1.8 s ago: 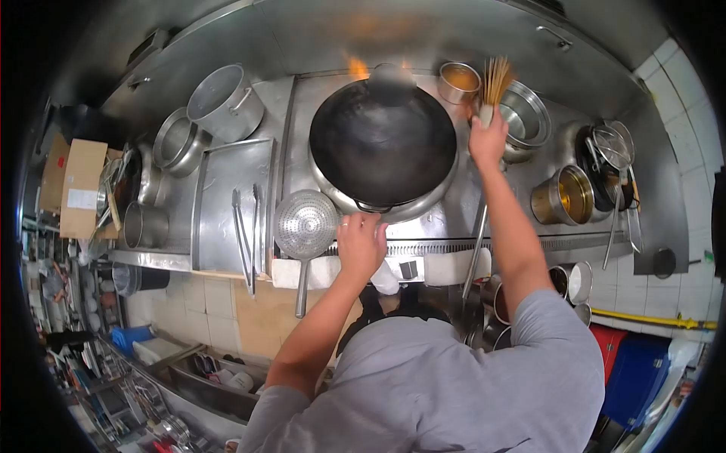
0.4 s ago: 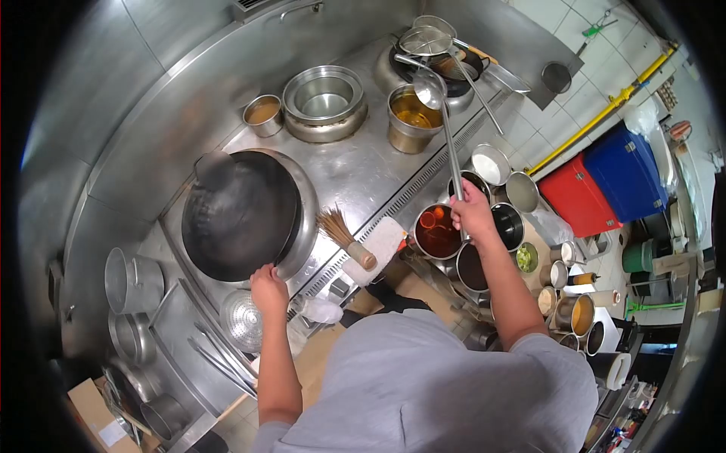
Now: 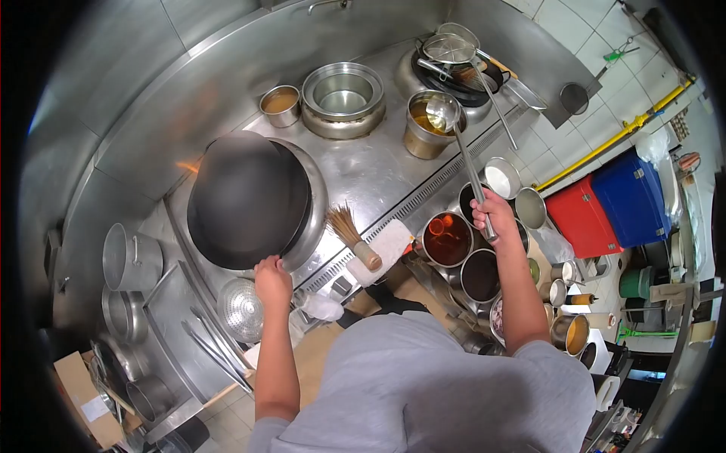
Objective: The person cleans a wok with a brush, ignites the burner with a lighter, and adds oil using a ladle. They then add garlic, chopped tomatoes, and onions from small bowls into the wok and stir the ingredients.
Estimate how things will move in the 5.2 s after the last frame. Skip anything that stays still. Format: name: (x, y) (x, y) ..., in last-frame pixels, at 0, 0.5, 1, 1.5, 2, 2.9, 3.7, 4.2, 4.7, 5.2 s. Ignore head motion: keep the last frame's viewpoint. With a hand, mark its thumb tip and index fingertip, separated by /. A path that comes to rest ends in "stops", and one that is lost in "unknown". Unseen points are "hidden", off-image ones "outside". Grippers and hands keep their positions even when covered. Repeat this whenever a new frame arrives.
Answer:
black wok: (250, 203) (238, 210) (230, 224) (230, 224) (238, 215) (250, 208) (250, 208) (250, 208) (252, 213) (243, 254)
long steel ladle: (465, 153) (435, 174) (292, 205) (468, 148) (436, 172) (376, 200) stops
left hand: (279, 263)/(277, 259) (281, 269)/(274, 258) (284, 305)/(272, 294) (264, 320)/(254, 311) (276, 262)/(274, 267) (338, 396)/(327, 393) (336, 402)/(328, 400) (317, 339)/(307, 333) (288, 265)/(277, 276) (269, 323)/(258, 337)
right hand: (479, 207)/(473, 188) (512, 247)/(483, 223) (371, 253)/(338, 243) (474, 198)/(480, 178) (491, 263)/(473, 235) (385, 316)/(381, 315) (403, 291)/(396, 284) (391, 275)/(390, 271) stops

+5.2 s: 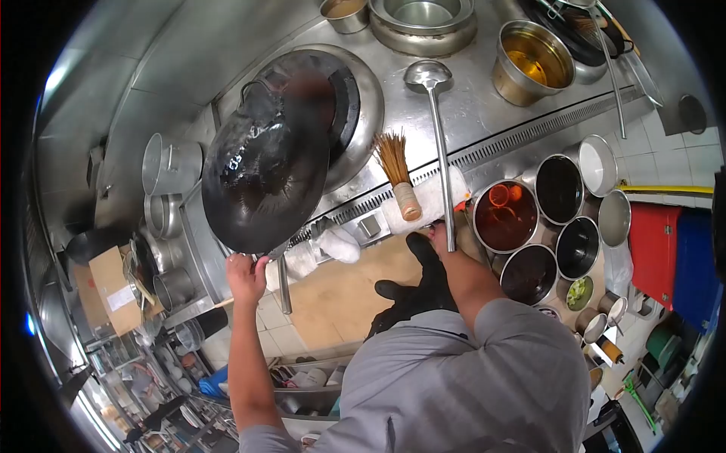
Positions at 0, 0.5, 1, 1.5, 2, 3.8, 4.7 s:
steel bowl of onions: hidden hidden hidden hidden hidden outside (344, 448)
left hand: (267, 257)/(252, 270) (258, 264)/(244, 278) (256, 264)/(242, 278) (257, 263)/(242, 276) (259, 256)/(246, 269) (409, 448)/(410, 440) (359, 445)/(357, 441)
right hand: (432, 220)/(433, 220) (433, 222)/(430, 222) (433, 224)/(433, 223) (432, 220)/(430, 221) (435, 220)/(431, 221) (330, 333)/(331, 332) (347, 432)/(350, 436)

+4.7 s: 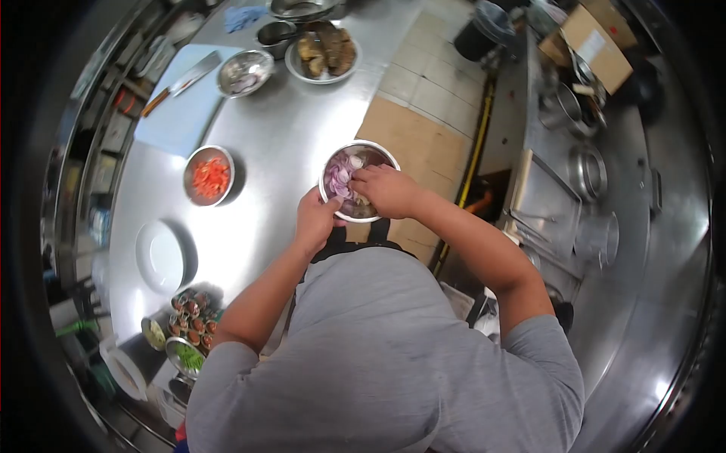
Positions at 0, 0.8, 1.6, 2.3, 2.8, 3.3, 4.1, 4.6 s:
steel bowl of onions: (360, 181) (512, 281) (545, 322) (525, 305) (526, 302) (520, 316) (529, 319) (528, 322)
left hand: (340, 198)/(341, 191) (499, 267)/(499, 268) (534, 311)/(532, 311) (511, 293)/(511, 294) (511, 294)/(511, 293) (505, 306)/(505, 306) (518, 311)/(517, 311) (517, 314)/(518, 313)
right hand: (370, 199)/(357, 189) (498, 296)/(501, 296) (571, 349)/(572, 349) (533, 295)/(537, 287) (513, 298)/(516, 295) (510, 311)/(512, 305) (518, 312)/(519, 308) (521, 313)/(525, 308)

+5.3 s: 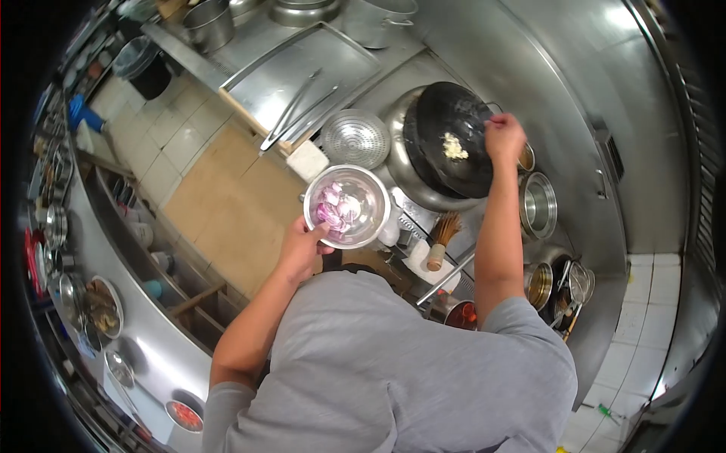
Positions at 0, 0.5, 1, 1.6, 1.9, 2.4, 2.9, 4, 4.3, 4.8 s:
long steel ladle: (459, 267) (459, 267) (459, 267) (459, 267) (459, 267) (459, 267) (459, 267) (459, 267) (459, 267) (477, 257)
steel bowl of onions: (346, 206) (186, 351) (177, 381) (177, 381) (177, 381) (177, 381) (177, 381) (177, 381) (177, 381) hidden
small steel tomato bowl: (185, 416) (185, 416) (183, 416) (131, 319) (297, 145) (363, 116) (305, 121) (115, 368) (115, 368) hidden
chopped tomatoes: (187, 417) (187, 417) (187, 413) (132, 314) (291, 141) (353, 145) stops
left hand: (326, 225)/(327, 220) (198, 363)/(201, 362) (201, 422)/(203, 414) (141, 347)/(140, 346) (279, 162)/(273, 162) (346, 124)/(348, 121) (285, 146)/(282, 147) (124, 366)/(124, 362) (178, 266)/(182, 258) (368, 210)/(372, 204)
right hand: (488, 124)/(492, 120) (321, 184)/(322, 180) (218, 287)/(214, 282) (346, 274)/(345, 265) (386, 276)/(387, 269) (427, 293)/(429, 288) (394, 266)/(394, 261) (175, 296)/(173, 292) (246, 254)/(247, 246) (423, 291)/(429, 295)

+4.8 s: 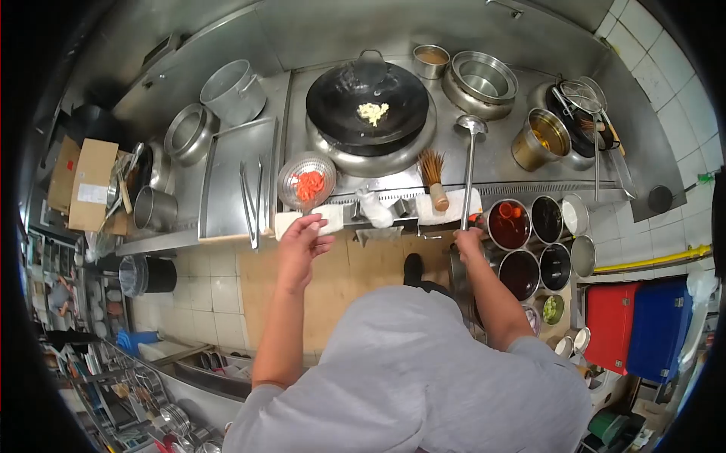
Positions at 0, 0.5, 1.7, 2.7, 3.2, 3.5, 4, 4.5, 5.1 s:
long steel ladle: (470, 164) (444, 132) (412, 119) (390, 135) (406, 114) (385, 141) (400, 128) (406, 126) (404, 145)
garlic pieces: (372, 112) (372, 112) (370, 101) (365, 110) (370, 103) (357, 118) (370, 108) (370, 111) (377, 113)
left hand: (314, 225)/(318, 218) (363, 157)/(355, 137) (363, 168)/(357, 142) stops
right hand: (456, 231)/(467, 228) (465, 203)/(465, 183) (412, 152)/(415, 129) (405, 170)/(406, 148) (410, 149)/(411, 127) (414, 180)/(408, 155) (410, 161)/(411, 141) (415, 157)/(414, 136) (428, 181)/(420, 159)

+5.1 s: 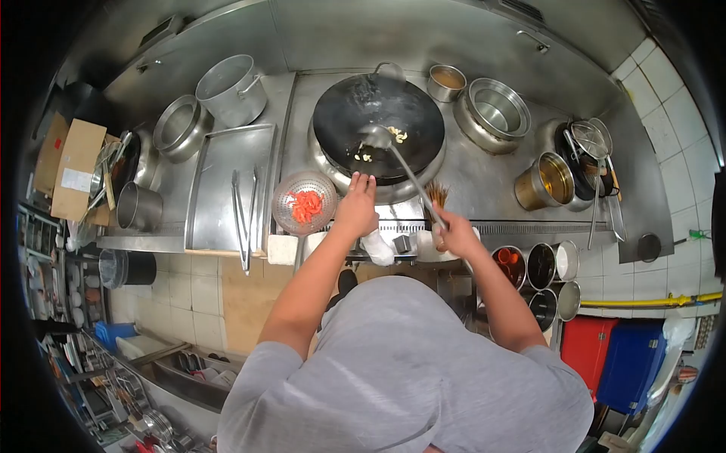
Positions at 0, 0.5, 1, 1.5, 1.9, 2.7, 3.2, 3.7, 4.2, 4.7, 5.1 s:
long steel ladle: (413, 179) (395, 175) (417, 148) (423, 165) (398, 178) (396, 180) (415, 159) (407, 152) (386, 188) (397, 167) (421, 154)
garlic pieces: (388, 138) (367, 140) (384, 127) (366, 138) (361, 145) (369, 147) (380, 127) (357, 142) (356, 134) (363, 138) (364, 136)
left hand: (373, 212)/(369, 177) (370, 212)/(370, 178) (373, 213)/(370, 178) (372, 214)/(370, 178) (371, 215)/(370, 178) (369, 213)/(369, 178) (357, 233)/(347, 199) (292, 271)/(281, 257) (283, 271)/(275, 261) (292, 269)/(293, 269) (287, 273)/(291, 276)
right hand: (438, 229)/(433, 204) (419, 227)/(417, 200) (426, 193)/(429, 171) (439, 215)/(439, 189) (417, 227)/(418, 200) (436, 245)/(430, 215) (425, 206)/(429, 182) (417, 199)/(420, 174) (423, 255)/(421, 226) (413, 217)/(418, 193) (434, 200)/(433, 176)

